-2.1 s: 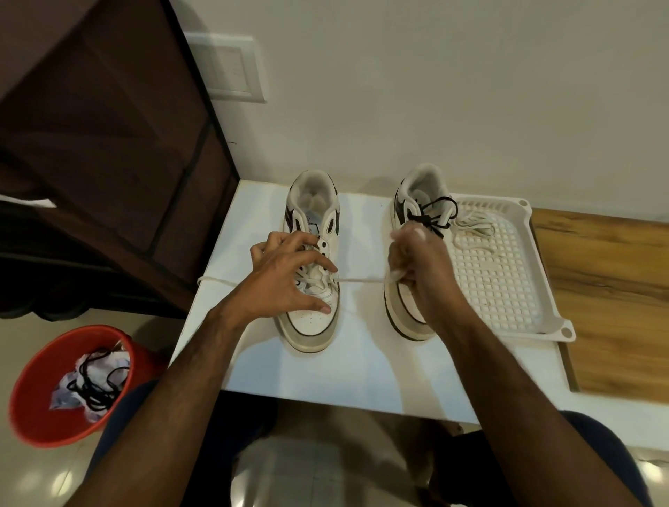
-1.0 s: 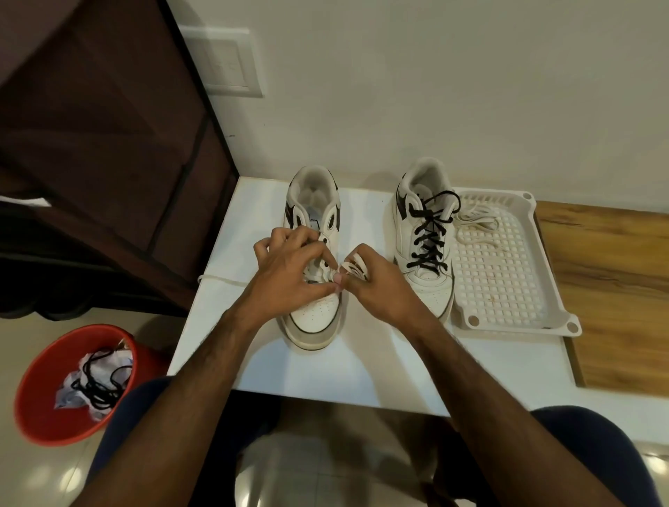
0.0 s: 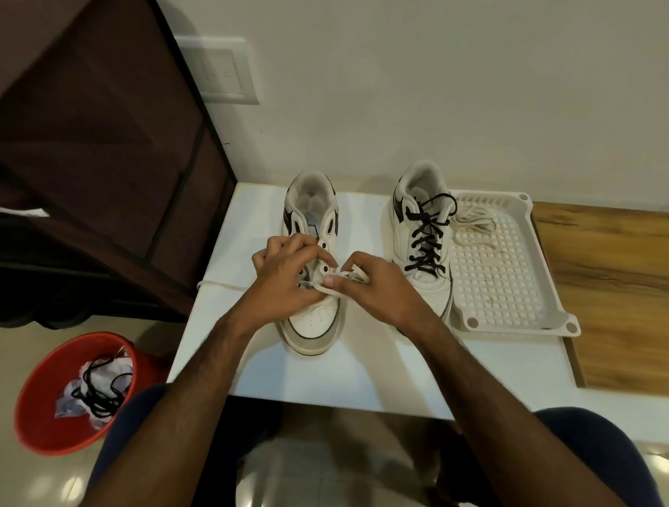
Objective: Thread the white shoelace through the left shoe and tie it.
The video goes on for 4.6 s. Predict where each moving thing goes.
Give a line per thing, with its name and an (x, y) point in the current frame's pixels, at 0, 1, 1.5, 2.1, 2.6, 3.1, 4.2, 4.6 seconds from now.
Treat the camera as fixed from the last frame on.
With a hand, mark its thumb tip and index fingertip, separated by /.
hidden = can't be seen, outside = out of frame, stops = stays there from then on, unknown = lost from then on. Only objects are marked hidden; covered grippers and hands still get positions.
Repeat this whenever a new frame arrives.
white shoelace: (341, 278) (353, 274) (321, 288) (315, 289) (326, 219) (179, 25) (264, 200) (314, 340)
left hand: (335, 287)/(336, 263) (333, 290)/(331, 268) (292, 288)/(280, 290) (280, 271)/(259, 293) (214, 118)/(166, 169) unknown
right hand: (325, 275)/(344, 282) (348, 259)/(360, 262) (329, 280)/(342, 290) (343, 265)/(359, 285) (281, 105)/(290, 132) unknown

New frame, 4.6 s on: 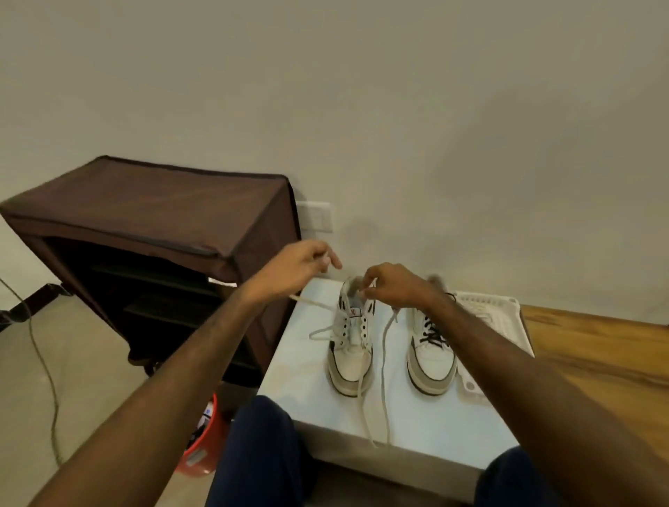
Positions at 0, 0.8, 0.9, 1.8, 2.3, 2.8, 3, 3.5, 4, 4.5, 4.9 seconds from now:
white shoelace: (361, 361) (357, 383) (359, 383) (364, 380) (365, 374) (348, 302) (335, 247) (325, 163) (330, 167) (366, 373) (366, 379)
white sneaker with white lace: (351, 338) (354, 335) (354, 335) (356, 331) (356, 330) (336, 350) stops
left hand: (329, 261)/(337, 270) (339, 339)/(332, 347) (332, 337)/(324, 346) (329, 337)/(323, 356) (329, 324)/(321, 332) (287, 217)/(307, 219) (252, 145)/(283, 127) (229, 39)/outside (229, 15)/outside (318, 284)/(324, 291) (346, 341)/(334, 344)
right hand: (363, 295)/(365, 293) (353, 349)/(374, 342) (354, 349)/(374, 342) (354, 350)/(373, 342) (360, 342)/(369, 337) (342, 222)/(324, 219) (325, 139)/(305, 124) outside outside (386, 254)/(368, 256) (369, 335)/(372, 331)

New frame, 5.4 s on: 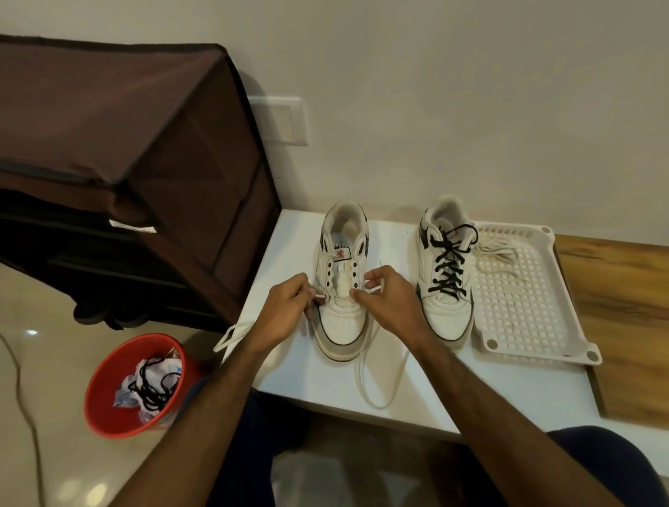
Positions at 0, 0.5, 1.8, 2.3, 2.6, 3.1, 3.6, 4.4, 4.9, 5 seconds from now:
white shoelace: (361, 343) (360, 332) hidden (359, 316) (350, 302) (346, 301) (345, 296) (348, 287) (358, 291) (366, 288)
left hand: (307, 289)/(302, 303) (271, 260)/(294, 258) unknown
right hand: (352, 290)/(366, 277) (368, 257)/(359, 255) unknown

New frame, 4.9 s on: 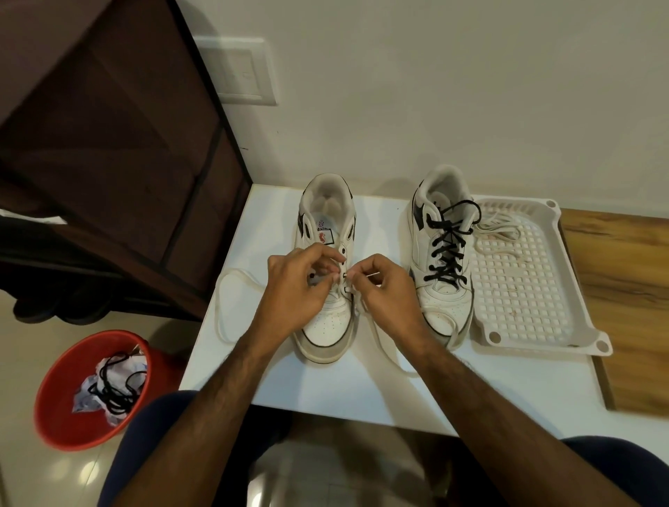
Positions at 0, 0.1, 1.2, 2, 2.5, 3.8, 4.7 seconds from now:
white shoelace: (343, 284) (353, 281) (365, 286) (360, 280) (374, 270) (387, 294) (369, 295)
left hand: (341, 277)/(344, 258) (351, 285)/(347, 259) (333, 265)/(344, 257) (309, 257)/(344, 254) (308, 259)/(341, 253) (353, 282)/(363, 280) (368, 308)/(366, 306)
right hand: (356, 270)/(352, 272) (370, 261)/(365, 264) (347, 270)/(366, 256) (338, 277)/(350, 274) (390, 230)/(383, 239) (386, 230)/(380, 236) (350, 254)/(338, 260)

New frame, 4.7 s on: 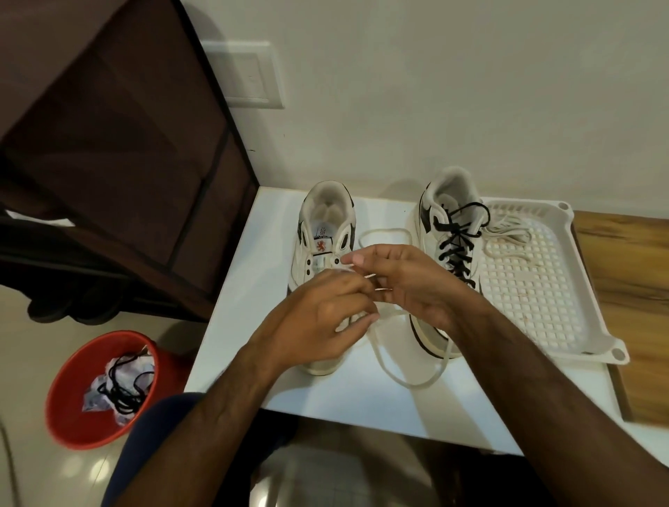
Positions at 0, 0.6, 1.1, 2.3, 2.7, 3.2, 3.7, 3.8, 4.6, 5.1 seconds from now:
white shoelace: (374, 298) (355, 291) (331, 285) (322, 290) (322, 286) (316, 284) (317, 286) (309, 284) (314, 280) (322, 280)
left hand: (373, 312)/(371, 310) (308, 255)/(289, 260) (305, 278)/(297, 277) (301, 281)/(297, 280) (291, 275)/(292, 277) (269, 238)/(269, 249) (263, 235)/(265, 262) (243, 227)/(243, 254) (230, 218)/(227, 244) (306, 279)/(279, 265)
right hand: (355, 257)/(343, 263) (353, 242)/(347, 253) (321, 277)/(323, 277) (310, 281)/(311, 282) (309, 284)/(310, 282) (314, 297)/(313, 285) (315, 296)/(315, 287) (314, 296)/(315, 287) (325, 283)/(328, 290) (324, 281)/(327, 288)

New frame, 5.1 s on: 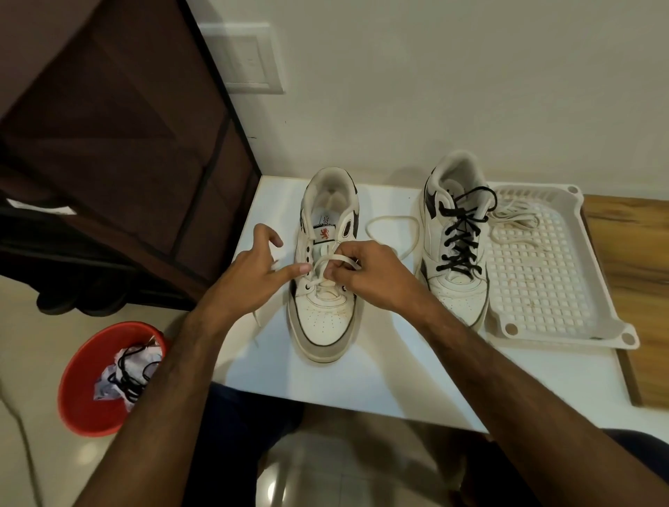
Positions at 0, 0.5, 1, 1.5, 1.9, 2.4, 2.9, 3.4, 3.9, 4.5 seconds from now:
white shoelace: (326, 268) (305, 273) (325, 278) (310, 275) (318, 281) (321, 279) (313, 279) (298, 249) (317, 283) (305, 263)
left hand: (310, 266)/(282, 253) (219, 205)/(212, 244) (313, 268)/(295, 274) (270, 237)/(264, 254) (306, 268)/(288, 264) (299, 271)/(283, 282) (253, 226)/(250, 249) (261, 199)/(292, 206) (306, 226)/(322, 249) (204, 194)/(223, 218)
right hand: (328, 269)/(331, 275) (327, 273)/(330, 274) (348, 258)/(329, 252) (345, 260)/(329, 246) (331, 275)/(341, 265) (355, 273)/(344, 268) (364, 232)/(363, 231) (322, 256)/(313, 256) (320, 262)/(314, 233) (360, 278)/(353, 292)

